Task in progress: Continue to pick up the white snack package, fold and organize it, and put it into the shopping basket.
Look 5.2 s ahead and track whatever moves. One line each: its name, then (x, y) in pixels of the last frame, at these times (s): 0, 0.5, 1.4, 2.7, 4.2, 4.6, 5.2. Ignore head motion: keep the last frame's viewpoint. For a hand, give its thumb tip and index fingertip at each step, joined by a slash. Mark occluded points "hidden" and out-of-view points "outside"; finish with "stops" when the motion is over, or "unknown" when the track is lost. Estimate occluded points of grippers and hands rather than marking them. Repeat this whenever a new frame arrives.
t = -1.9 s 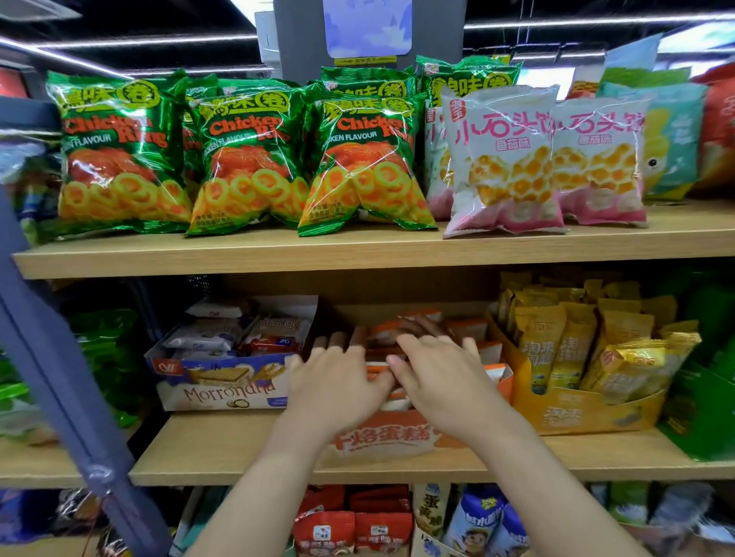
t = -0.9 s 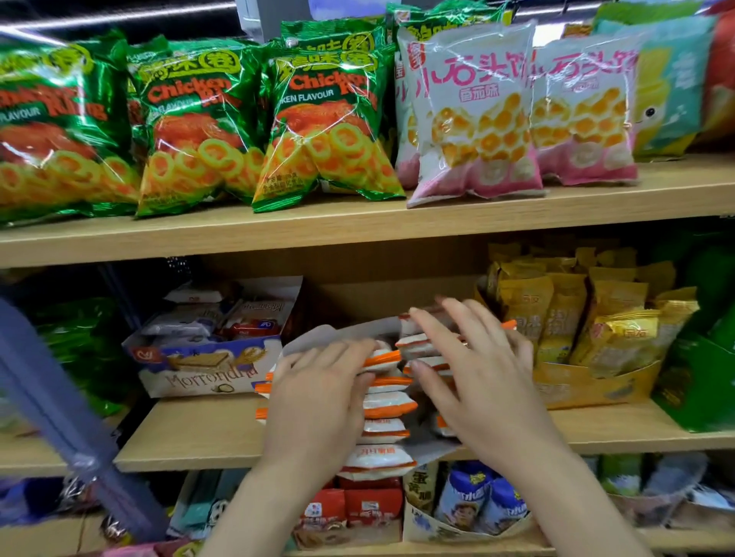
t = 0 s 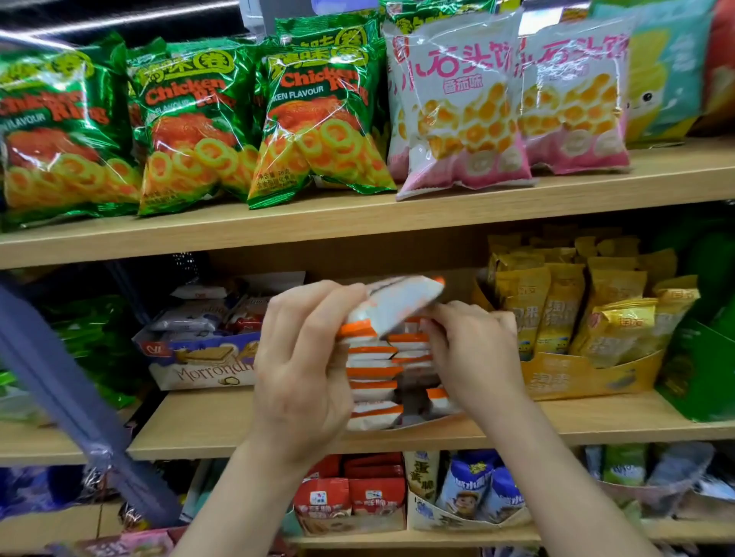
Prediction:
white and orange snack packet: (388, 308) (418, 353) (394, 329) (533, 469) outside outside outside
orange cardboard display box of snack packets: (396, 390) (392, 391) (381, 387) (383, 379) stops
left hand: (354, 317)/(353, 281) (398, 356)/(424, 313) (381, 355)/(407, 286) (510, 429)/(504, 401) (429, 548)/(450, 547) (545, 517)/(549, 514) (579, 461)/(587, 477)
right hand: (432, 318)/(423, 319) (424, 320)/(418, 308) (444, 327)/(442, 312) (587, 355)/(579, 358) (503, 518)/(468, 545) (641, 544)/(606, 546) outside/(607, 472)

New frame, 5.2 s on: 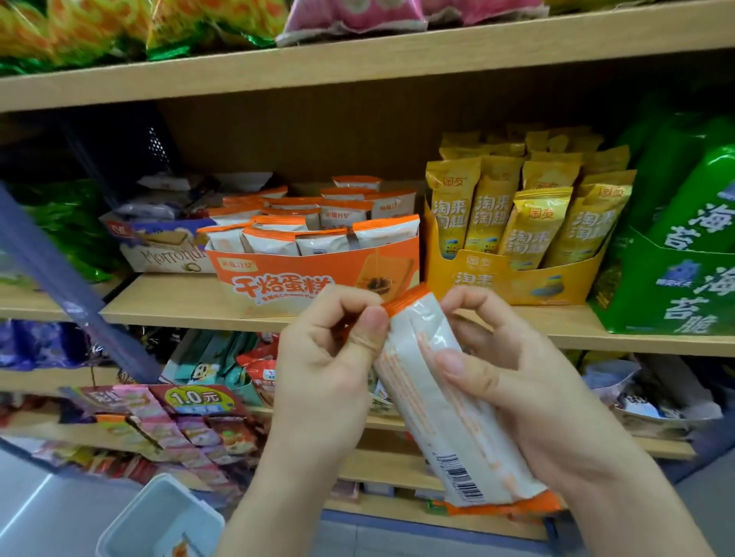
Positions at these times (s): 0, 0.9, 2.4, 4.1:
white and orange snack packet: (450, 408) (447, 360) (424, 308) (416, 389)
left hand: (396, 304)/(401, 319) (347, 280)/(365, 290) (436, 330)/(438, 266) (397, 287)/(398, 299)
right hand: (439, 370)/(422, 316) (496, 383)/(449, 322) (488, 282)/(446, 272) (455, 317)/(443, 321)

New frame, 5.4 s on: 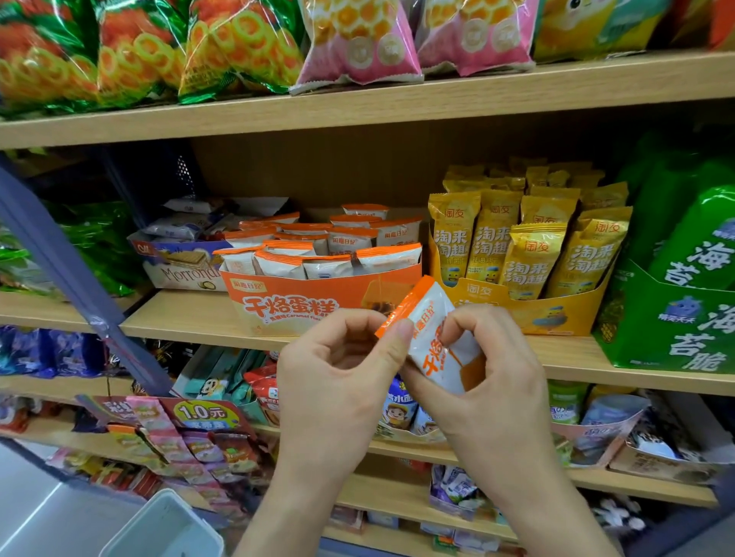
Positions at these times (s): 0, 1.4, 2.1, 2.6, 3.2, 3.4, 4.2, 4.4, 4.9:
white and orange snack packet: (440, 345) (448, 359) (459, 368) (442, 366) (367, 304) (340, 291) (348, 232) (345, 218) (322, 228)
left hand: (414, 333)/(406, 330) (411, 358)/(408, 349) (381, 336)/(387, 326) (384, 338)/(381, 327) (293, 282)/(304, 272) (268, 277)/(273, 283) (312, 278)/(331, 265) (311, 282)/(332, 268) (303, 273)/(332, 259)
right hand: (385, 360)/(439, 337) (485, 329)/(493, 328) (530, 329)/(509, 323) (509, 332)/(498, 328) (430, 294)/(432, 297) (400, 282)/(403, 287) (344, 273)/(376, 193) (362, 245)/(345, 170) (360, 196)/(343, 185)

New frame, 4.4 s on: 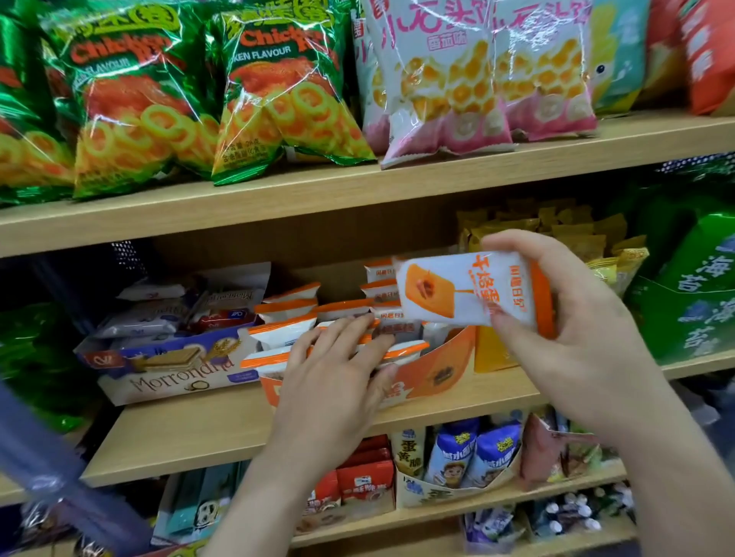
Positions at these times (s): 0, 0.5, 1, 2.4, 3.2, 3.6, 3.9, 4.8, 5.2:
white and orange snack packet: (471, 291) (413, 301) (406, 300) (400, 322) (389, 309) hidden hidden hidden hidden
white and orange snack packet: hidden hidden hidden hidden hidden (430, 283) (516, 322) (570, 403) (597, 433)
left hand: (395, 361)/(392, 337) (394, 354)/(392, 327) (388, 349)/(392, 339) (393, 348)/(376, 306) (402, 349)/(402, 338) (404, 345)/(404, 339) (395, 329)/(398, 304) (522, 426)/(519, 385) (589, 379)/(574, 382)
right hand: (485, 315)/(479, 243) (450, 262)/(434, 253) (407, 287)/(382, 271) (407, 307)/(404, 284) (388, 298)/(383, 284) (491, 263)/(487, 256) (598, 321)/(605, 317) (594, 359)/(569, 344) (585, 390)/(582, 386)

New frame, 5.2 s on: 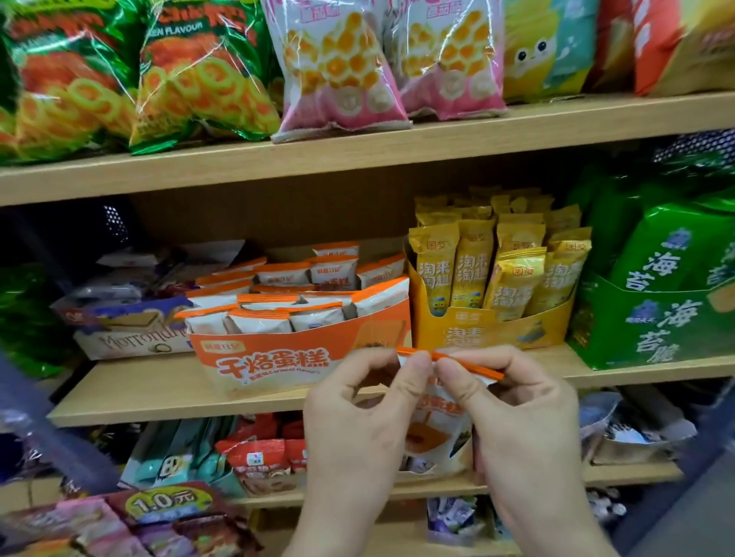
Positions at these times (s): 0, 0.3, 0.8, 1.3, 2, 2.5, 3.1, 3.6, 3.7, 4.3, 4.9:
white and orange snack packet: (439, 411) (436, 422) (458, 418) (459, 410) (453, 398) (451, 384) (448, 364) (437, 363) (437, 364) (451, 365) (438, 376)
left hand: (433, 357)/(433, 362) (418, 360)/(420, 374) (421, 364)/(426, 347) (425, 363)/(429, 325) (424, 351)/(437, 322) (453, 356)/(450, 347) (381, 346)/(390, 343) (427, 366)/(428, 356) (425, 365)/(428, 356) (432, 365)/(429, 340) (424, 363)/(433, 334)
right hand: (440, 370)/(438, 366) (429, 380)/(427, 372) (466, 375)/(460, 362) (473, 358)/(470, 352) (451, 372)/(455, 358) (442, 375)/(441, 365) (483, 356)/(463, 344) (451, 367)/(440, 350) (450, 367)/(441, 349) (476, 347)/(479, 331) (468, 362)/(462, 344)

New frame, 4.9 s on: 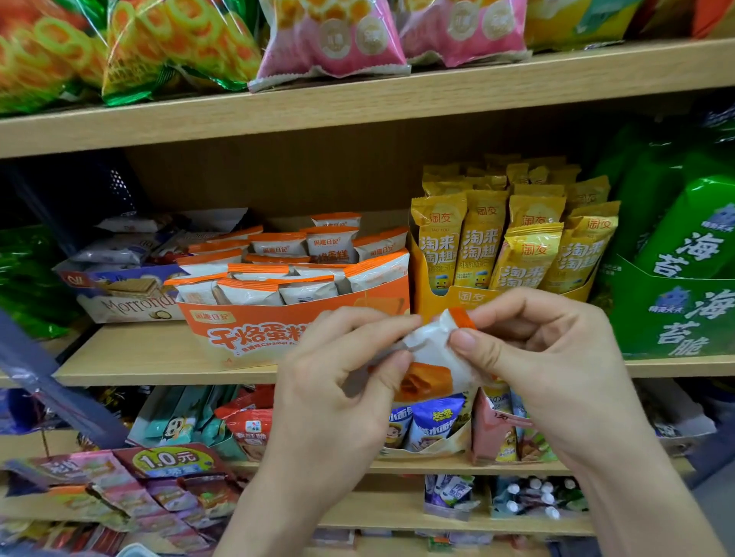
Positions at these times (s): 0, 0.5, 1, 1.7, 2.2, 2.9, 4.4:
white and orange snack packet: (423, 362) (408, 361) (412, 388) (427, 387) (414, 389) (414, 374) (435, 397)
left hand: (409, 347)/(422, 316) (397, 330)/(411, 295) (403, 323)/(417, 310) (399, 332)/(406, 320) (378, 318)/(385, 307) (374, 321)/(386, 318) (490, 432)/(444, 333)
right hand: (455, 349)/(452, 329) (440, 333)/(441, 325) (434, 327)/(432, 320) (429, 337)/(422, 314) (404, 375)/(412, 309) (416, 378)/(397, 317) (463, 353)/(457, 344)

